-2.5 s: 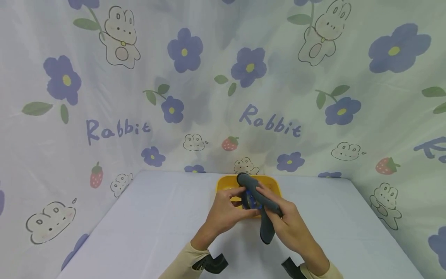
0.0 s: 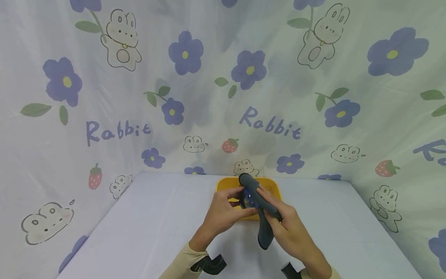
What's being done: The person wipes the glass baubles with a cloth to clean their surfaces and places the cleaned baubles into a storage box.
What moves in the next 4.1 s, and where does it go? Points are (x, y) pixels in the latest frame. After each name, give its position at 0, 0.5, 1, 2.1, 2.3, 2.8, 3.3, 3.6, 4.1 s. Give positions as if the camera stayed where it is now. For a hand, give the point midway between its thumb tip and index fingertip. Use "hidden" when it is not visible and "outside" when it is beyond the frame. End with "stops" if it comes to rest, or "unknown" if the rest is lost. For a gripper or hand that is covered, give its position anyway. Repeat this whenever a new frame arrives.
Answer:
blue glass bauble: (249, 199) (255, 205) (257, 206) (248, 194) (246, 193) (248, 199) (255, 205) (255, 204) (252, 198)

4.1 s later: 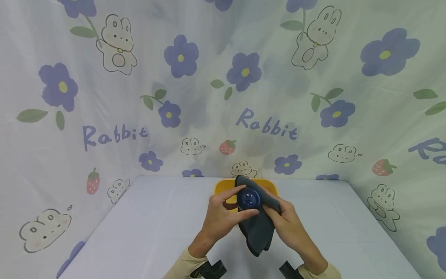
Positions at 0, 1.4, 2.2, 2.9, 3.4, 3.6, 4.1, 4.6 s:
blue glass bauble: (249, 199) (248, 204) (252, 204) (244, 195) (244, 200) (245, 202) (251, 209) (252, 206)
left hand: (244, 199) (249, 204) (249, 205) (242, 194) (245, 200) (247, 204) (252, 211) (248, 206)

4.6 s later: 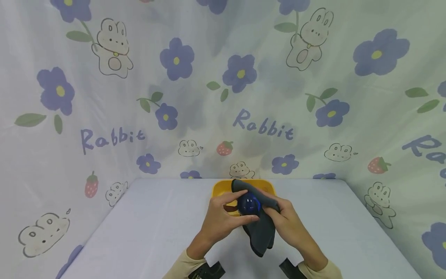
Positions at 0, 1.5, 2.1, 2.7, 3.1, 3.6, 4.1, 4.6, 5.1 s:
blue glass bauble: (249, 205) (244, 205) (250, 207) (245, 199) (239, 195) (241, 200) (245, 206) (250, 206) (245, 199)
left hand: (245, 205) (245, 205) (246, 208) (241, 199) (236, 194) (240, 200) (246, 207) (246, 206) (241, 199)
right hand: (251, 198) (245, 205) (249, 199) (250, 197) (248, 198) (248, 201) (245, 204) (250, 197) (250, 196)

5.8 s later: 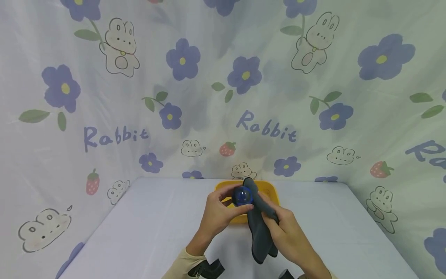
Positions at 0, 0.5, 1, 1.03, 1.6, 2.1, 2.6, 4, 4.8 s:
blue glass bauble: (242, 196) (246, 204) (252, 206) (252, 206) (246, 196) (244, 198) (250, 206) (243, 195) (250, 207)
left hand: (240, 196) (246, 204) (249, 206) (249, 205) (242, 196) (244, 198) (249, 205) (240, 194) (250, 207)

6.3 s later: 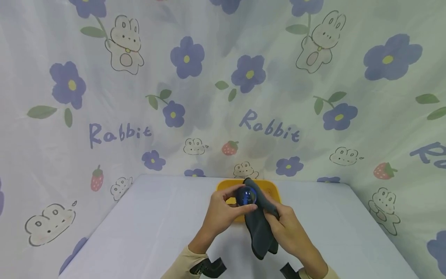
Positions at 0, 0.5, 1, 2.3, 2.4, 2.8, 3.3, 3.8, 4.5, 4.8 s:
blue glass bauble: (246, 197) (246, 198) (248, 204) (251, 201) (250, 200) (246, 196) (248, 198) (244, 198) (239, 192) (236, 191)
dark grey cleaning cloth: (261, 218) (262, 217) (262, 211) (262, 218) (261, 218) (257, 222) (263, 219) (262, 219) (277, 213) (282, 213)
left hand: (245, 197) (245, 198) (250, 205) (247, 201) (246, 199) (242, 194) (244, 199) (239, 199) (234, 194) (231, 192)
right hand: (255, 199) (255, 201) (250, 205) (256, 198) (255, 198) (253, 200) (256, 200) (256, 200) (277, 194) (284, 193)

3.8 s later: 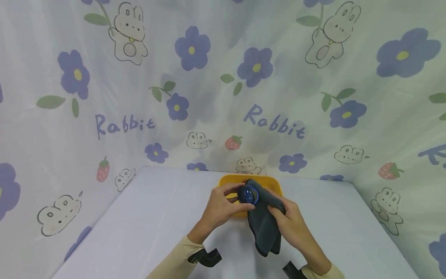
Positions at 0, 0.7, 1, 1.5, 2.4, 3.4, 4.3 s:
blue glass bauble: (248, 195) (242, 188) (240, 187) (237, 186) (235, 187) (234, 192) (235, 194)
dark grey cleaning cloth: (266, 217) (281, 212) (286, 211) (297, 211) hidden (314, 239) (312, 242)
left hand: (243, 196) (237, 190) (235, 188) (233, 187) (231, 189) (231, 197) (231, 198)
right hand: (259, 197) (281, 192) (289, 192) (301, 192) unknown

